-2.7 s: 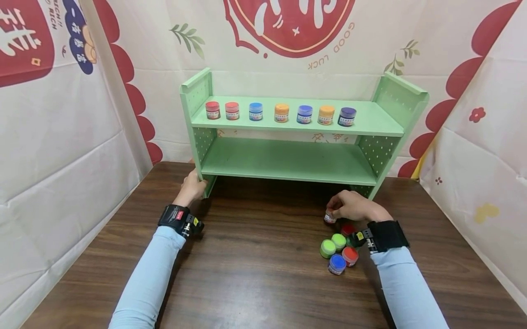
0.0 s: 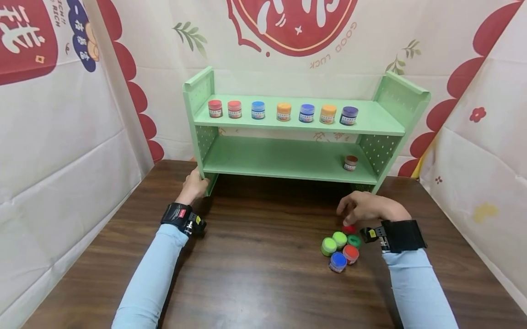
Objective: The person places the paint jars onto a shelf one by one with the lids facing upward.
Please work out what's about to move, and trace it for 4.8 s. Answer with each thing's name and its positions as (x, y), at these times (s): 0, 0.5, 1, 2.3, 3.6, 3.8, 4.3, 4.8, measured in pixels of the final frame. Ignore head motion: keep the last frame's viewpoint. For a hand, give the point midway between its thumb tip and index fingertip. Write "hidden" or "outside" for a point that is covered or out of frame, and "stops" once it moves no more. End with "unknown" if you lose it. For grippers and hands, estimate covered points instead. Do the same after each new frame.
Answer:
dark red paint jar: (349, 228) (347, 226) (343, 218) (341, 216) (340, 191) (343, 178) (335, 156) (335, 158)
right hand: (350, 219) (354, 226) (351, 216) (348, 215) (348, 190) (350, 177) (339, 158) (339, 159)

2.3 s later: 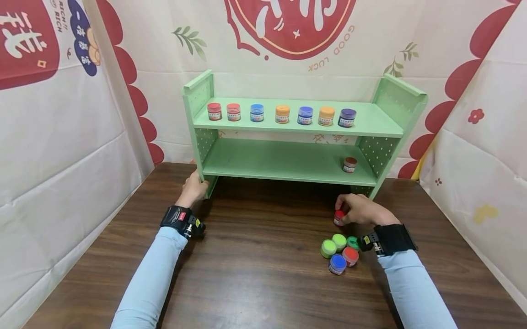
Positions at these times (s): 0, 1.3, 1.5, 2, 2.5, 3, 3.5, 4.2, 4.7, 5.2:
dark red paint jar: (340, 218) (339, 193) (342, 180) (334, 157) (334, 160) stops
lime green paint jar: (338, 242) (338, 242) (338, 242) (338, 242) (338, 242) (338, 242) (338, 242) (337, 233) (336, 231) (335, 225)
right hand: (347, 217) (347, 192) (349, 178) (338, 159) (338, 161) (347, 165) (346, 215) (345, 229) (343, 230) (341, 226)

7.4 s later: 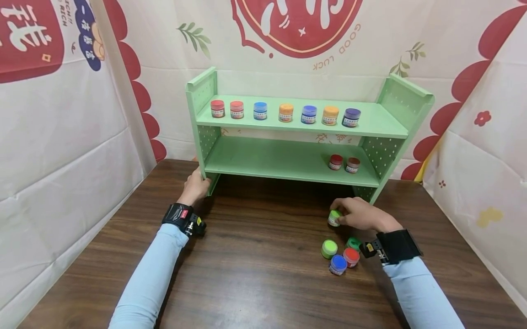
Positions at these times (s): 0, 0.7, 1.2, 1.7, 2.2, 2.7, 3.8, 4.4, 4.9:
lime green paint jar: (335, 218) (327, 191) (319, 159) stops
dark green paint jar: (352, 244) (352, 244) (352, 244) (352, 244) (352, 244) (352, 244) (355, 245) (349, 239) (344, 230)
right hand: (342, 215) (335, 189) (324, 159) (322, 157) (329, 152) (341, 209) (353, 237) (351, 234) (347, 226)

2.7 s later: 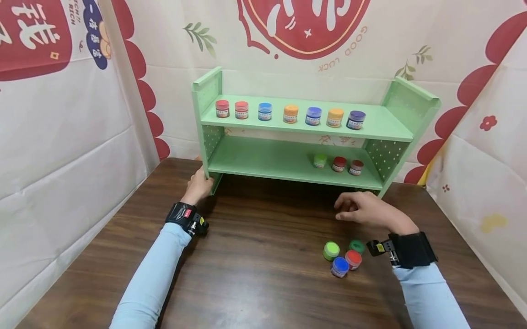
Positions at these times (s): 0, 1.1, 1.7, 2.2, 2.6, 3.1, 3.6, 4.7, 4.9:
dark green paint jar: (357, 247) (357, 248) (352, 241) (347, 232) (344, 227) (341, 223) (341, 222) (338, 219) (335, 211)
right hand: (344, 211) (356, 240) (353, 236) (350, 228) (348, 227) (346, 221) (344, 221) (344, 215) (342, 207)

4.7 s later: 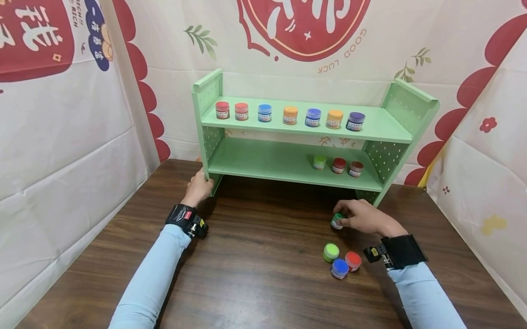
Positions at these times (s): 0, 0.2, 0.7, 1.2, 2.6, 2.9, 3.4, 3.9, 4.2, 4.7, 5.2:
dark green paint jar: (338, 220) (335, 212) (320, 179) (305, 159) stops
right hand: (344, 217) (342, 209) (327, 176) (310, 159) (332, 196) (338, 218) (334, 238) stops

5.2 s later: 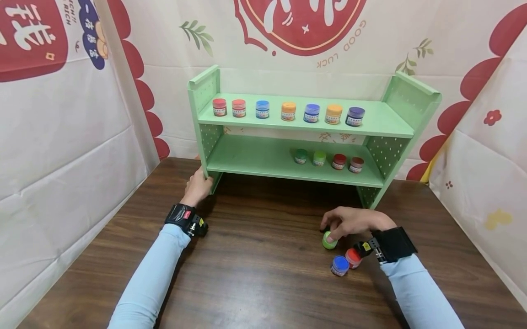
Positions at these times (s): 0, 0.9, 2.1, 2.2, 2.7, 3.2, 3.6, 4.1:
lime green paint jar: (329, 240) (329, 229) (330, 227) (329, 227) (329, 225) (329, 224) (326, 218) (297, 175)
right hand: (333, 235) (333, 228) (337, 224) (336, 223) (335, 222) (336, 221) (335, 213) (306, 173)

